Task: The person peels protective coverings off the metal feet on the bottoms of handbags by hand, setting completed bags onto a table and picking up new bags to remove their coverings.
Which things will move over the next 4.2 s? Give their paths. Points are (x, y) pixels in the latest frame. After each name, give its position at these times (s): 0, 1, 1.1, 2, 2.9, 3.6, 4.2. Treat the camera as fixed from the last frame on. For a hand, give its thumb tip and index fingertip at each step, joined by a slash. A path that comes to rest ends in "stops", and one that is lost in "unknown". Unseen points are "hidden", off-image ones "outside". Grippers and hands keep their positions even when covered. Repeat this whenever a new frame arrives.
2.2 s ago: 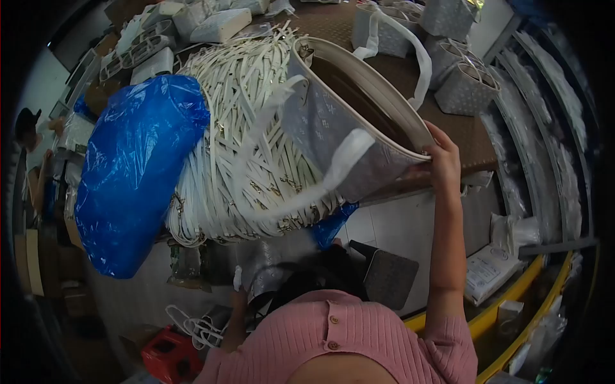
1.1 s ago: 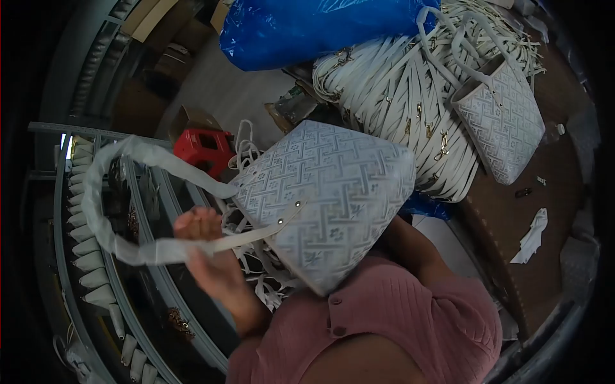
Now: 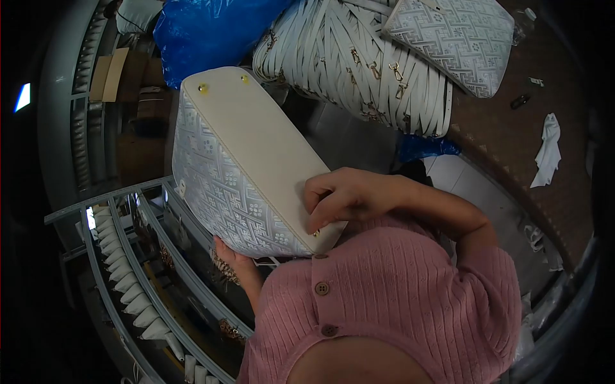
silver patterned handbag: (248, 171) (261, 178) (263, 176) hidden (265, 176) (263, 173) (261, 171)
left hand: (215, 231)/(220, 215) (229, 237)/(237, 218) (230, 236)/(238, 217) unknown
right hand: (329, 224)/(316, 228) (335, 240)/(323, 243) (333, 237)/(319, 234) (333, 233)/(327, 227) (355, 204)/(355, 197) (364, 190)/(363, 193) (355, 202)/(358, 201)

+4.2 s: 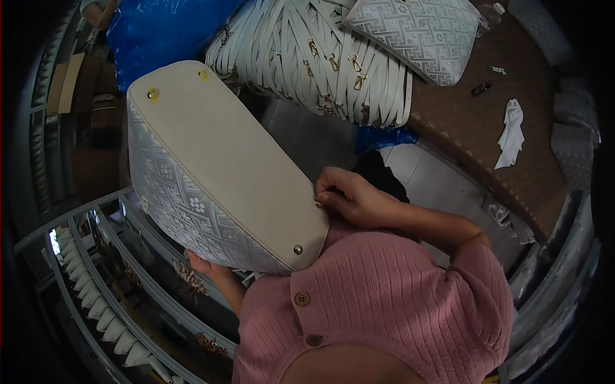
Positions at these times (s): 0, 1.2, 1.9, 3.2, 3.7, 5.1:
silver patterned handbag: (217, 175) (220, 176) (200, 160) (188, 152) hidden (195, 152)
yellow protective film scraps: hidden (342, 149) (185, 55) (254, 36) (231, 52) (281, 43)
left hand: (185, 249)/(189, 227) (197, 246)/(197, 227) (164, 240)/(154, 213) (158, 254)/(144, 217) unknown
right hand: (322, 198)/(324, 197) (348, 136)/(342, 134) (187, 41)/(198, 48) (249, 27)/(254, 44) (247, 50)/(236, 59) (282, 18)/(272, 33)

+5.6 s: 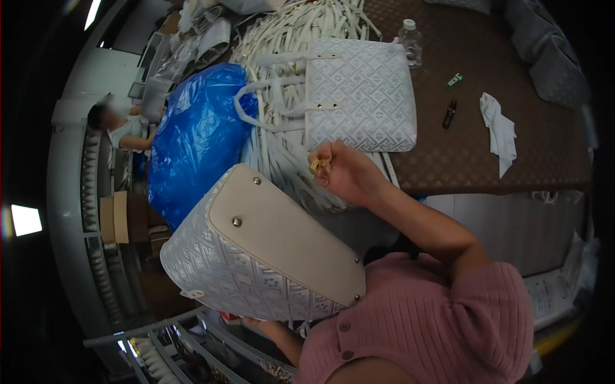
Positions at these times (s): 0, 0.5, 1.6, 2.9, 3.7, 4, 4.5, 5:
silver patterned handbag: (258, 250) (271, 162) outside hidden hidden hidden hidden hidden
silver patterned handbag: hidden hidden hidden (393, 360) (393, 360) (390, 361) (403, 353) (415, 325)
dark gray plastic stool: hidden (492, 300) hidden (430, 261) (459, 275) stops
yellow protective film scraps: (319, 166) (452, 201) hidden hidden hidden hidden hidden hidden
left hand: (241, 317)/(229, 290) (201, 241)/(198, 213) outside (434, 273)/(425, 261) (403, 311)/(399, 312) (398, 345)/(397, 348) (395, 376)/(393, 376) (425, 369)/(420, 361)
right hand: (337, 144)/(332, 155) (460, 202)/(462, 195) (541, 182)/(538, 180) (455, 267)/(457, 272) (488, 270)/(491, 269) (469, 264)/(471, 266) (467, 279)/(468, 278) (460, 299)/(456, 300)

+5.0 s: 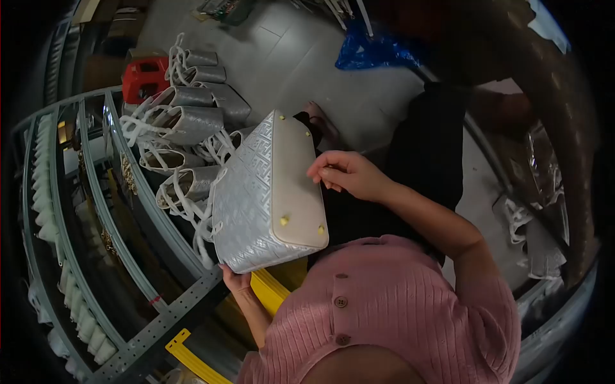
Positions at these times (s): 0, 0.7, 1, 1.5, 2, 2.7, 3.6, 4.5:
left hand: (219, 263)/(227, 245) (222, 259)/(226, 246) (226, 261)/(228, 246) (229, 262)/(232, 246) (230, 258)/(236, 246) (232, 258)/(239, 244) (237, 254)/(244, 241) (241, 252)/(248, 238)
right hand: (322, 177)/(314, 174) (305, 231)/(303, 226) (308, 233)/(310, 229) (303, 236)/(299, 233) (336, 229)/(337, 223) (328, 238)/(327, 235) (318, 230)/(316, 226) (318, 229)/(317, 226)

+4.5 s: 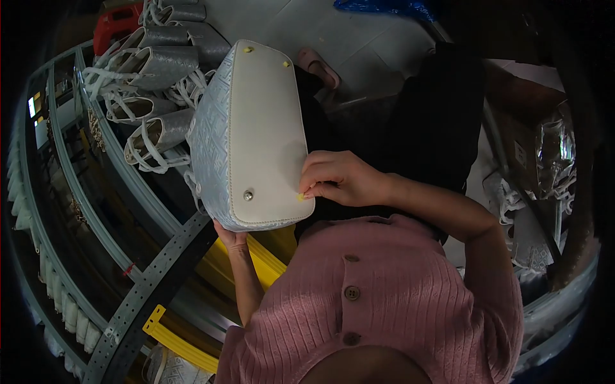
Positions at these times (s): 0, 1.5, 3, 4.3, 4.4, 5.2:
silver patterned handbag: (250, 139) (252, 139) (244, 143) (239, 125) (244, 120) (234, 106)
left hand: (212, 212)/(221, 195) (219, 211)/(224, 195) (216, 209)/(221, 196) (186, 174)/(198, 164) (187, 168)/(199, 160) (185, 153)/(183, 136)
right hand: (311, 196)/(310, 190) (316, 189)/(315, 185) (302, 70)/(298, 65) (296, 54)/(299, 51) (300, 51)/(303, 48) (324, 34)/(325, 37)

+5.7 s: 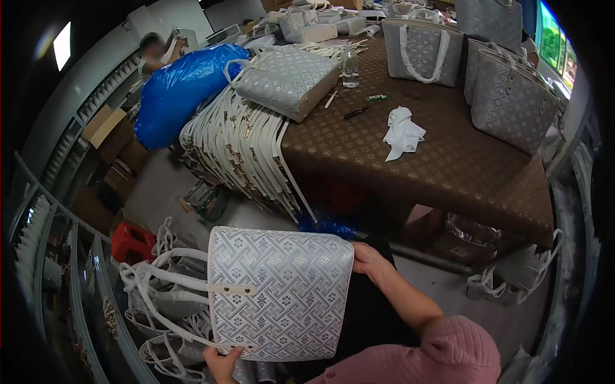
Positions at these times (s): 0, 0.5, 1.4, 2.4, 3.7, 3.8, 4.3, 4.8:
silver patterned handbag: (279, 293) (258, 309) (248, 325) (248, 321) hidden hidden hidden hidden
yellow protective film scraps: (312, 267) (326, 254) hidden (296, 297) (323, 272) stops
left hand: (237, 345)/(228, 339) (206, 340)/(208, 332) (207, 356)/(209, 341) (207, 347)/(211, 332) unknown
right hand: (337, 248)/(329, 247) (317, 255)/(314, 253) (285, 295)/(281, 289) (298, 299)/(297, 294) (311, 273)/(309, 270) stops

